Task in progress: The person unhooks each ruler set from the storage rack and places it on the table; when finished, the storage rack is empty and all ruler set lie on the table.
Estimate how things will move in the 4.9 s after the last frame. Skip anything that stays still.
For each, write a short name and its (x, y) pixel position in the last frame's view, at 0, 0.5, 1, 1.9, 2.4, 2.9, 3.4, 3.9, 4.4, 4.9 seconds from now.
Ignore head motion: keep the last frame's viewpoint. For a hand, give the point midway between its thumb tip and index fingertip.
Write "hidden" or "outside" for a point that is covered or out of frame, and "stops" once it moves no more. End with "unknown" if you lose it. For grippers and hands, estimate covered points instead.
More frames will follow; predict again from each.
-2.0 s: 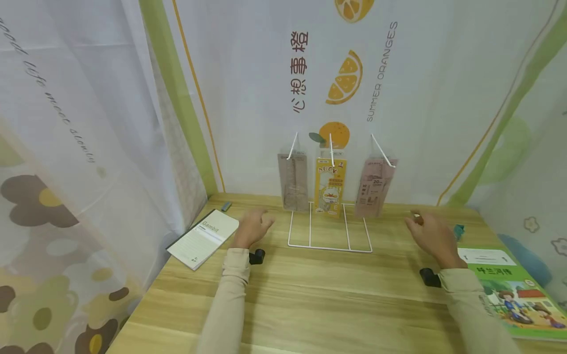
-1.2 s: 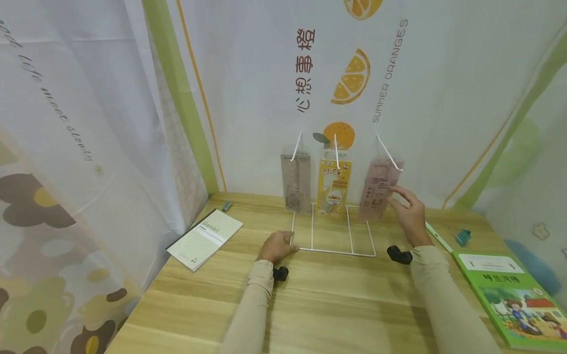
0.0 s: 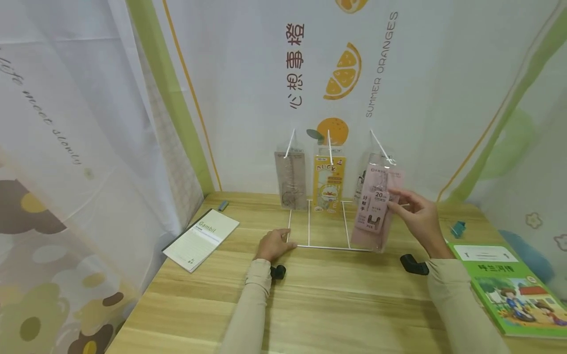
pink ruler set with printed label: (377, 207) (384, 215) (397, 252) (407, 301) stops
white ruler set with black cats: (361, 183) (361, 183) (361, 183) (361, 183) (361, 183) (361, 183) (361, 183) (361, 183) (366, 182) (372, 193)
right hand: (391, 198) (399, 203) (411, 230) (411, 278) (412, 277) (425, 257) (402, 194) (385, 167) (382, 170) (385, 176)

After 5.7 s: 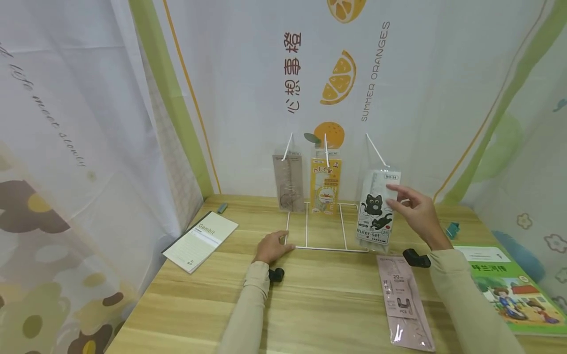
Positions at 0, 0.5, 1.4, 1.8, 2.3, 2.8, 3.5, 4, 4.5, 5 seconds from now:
white ruler set with black cats: (377, 209) (382, 216) (375, 288) (373, 297) (374, 301) stops
yellow duck ruler set: (325, 186) (325, 186) (325, 186) (325, 186) (325, 186) (325, 186) (325, 187) (326, 188) (326, 202) (326, 216)
right hand: (390, 194) (396, 199) (378, 263) (376, 275) (375, 280) (379, 255) (335, 185) (332, 179) (336, 185) (338, 195)

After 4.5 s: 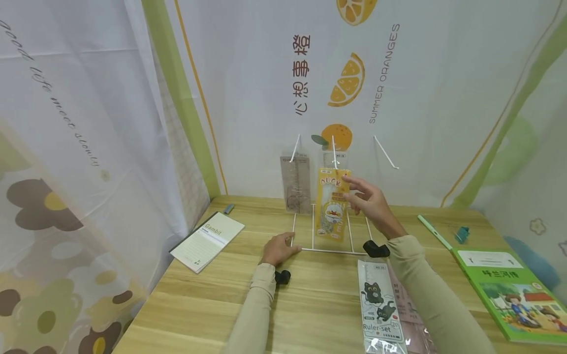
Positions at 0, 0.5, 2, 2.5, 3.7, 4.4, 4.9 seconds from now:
yellow duck ruler set: (333, 204) (333, 218) (344, 302) stops
white ruler set with black cats: (334, 159) (334, 159) (334, 159) (334, 159) (334, 159) (324, 180) (323, 187)
right hand: (344, 187) (346, 197) (349, 272) (350, 279) (349, 186) (339, 169) (342, 173)

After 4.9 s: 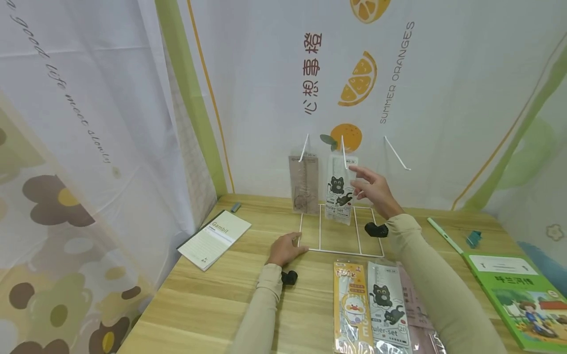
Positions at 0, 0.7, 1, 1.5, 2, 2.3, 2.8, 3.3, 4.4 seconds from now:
white ruler set with black cats: (341, 189) (343, 204) (346, 213) (347, 221) (335, 282) (324, 295) (318, 300) (313, 301) (313, 302)
right hand: (351, 173) (353, 189) (356, 193) (359, 202) (340, 250) (332, 267) (326, 274) (325, 274) (383, 252)

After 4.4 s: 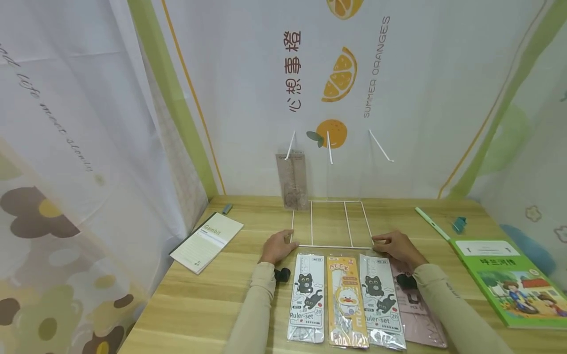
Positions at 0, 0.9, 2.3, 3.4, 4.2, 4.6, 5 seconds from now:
translucent mauve ruler set: (292, 181) (293, 181) (291, 201) (270, 252) (270, 293) stops
left hand: (296, 238) (281, 182) (282, 181) (266, 224) (270, 265) stops

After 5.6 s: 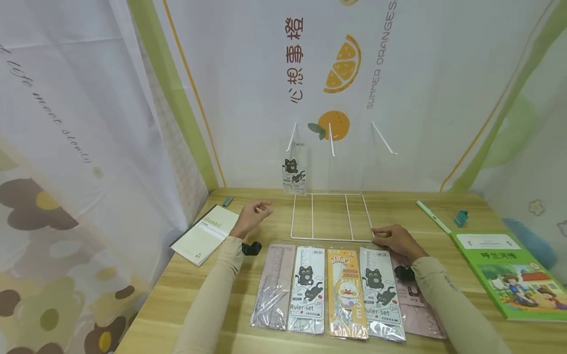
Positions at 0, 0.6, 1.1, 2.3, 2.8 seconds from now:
white ruler set with black cats: (294, 169) (294, 169) (302, 169) (282, 202) (260, 236)
left hand: (272, 208) (286, 164) (292, 159) (277, 178) (261, 213)

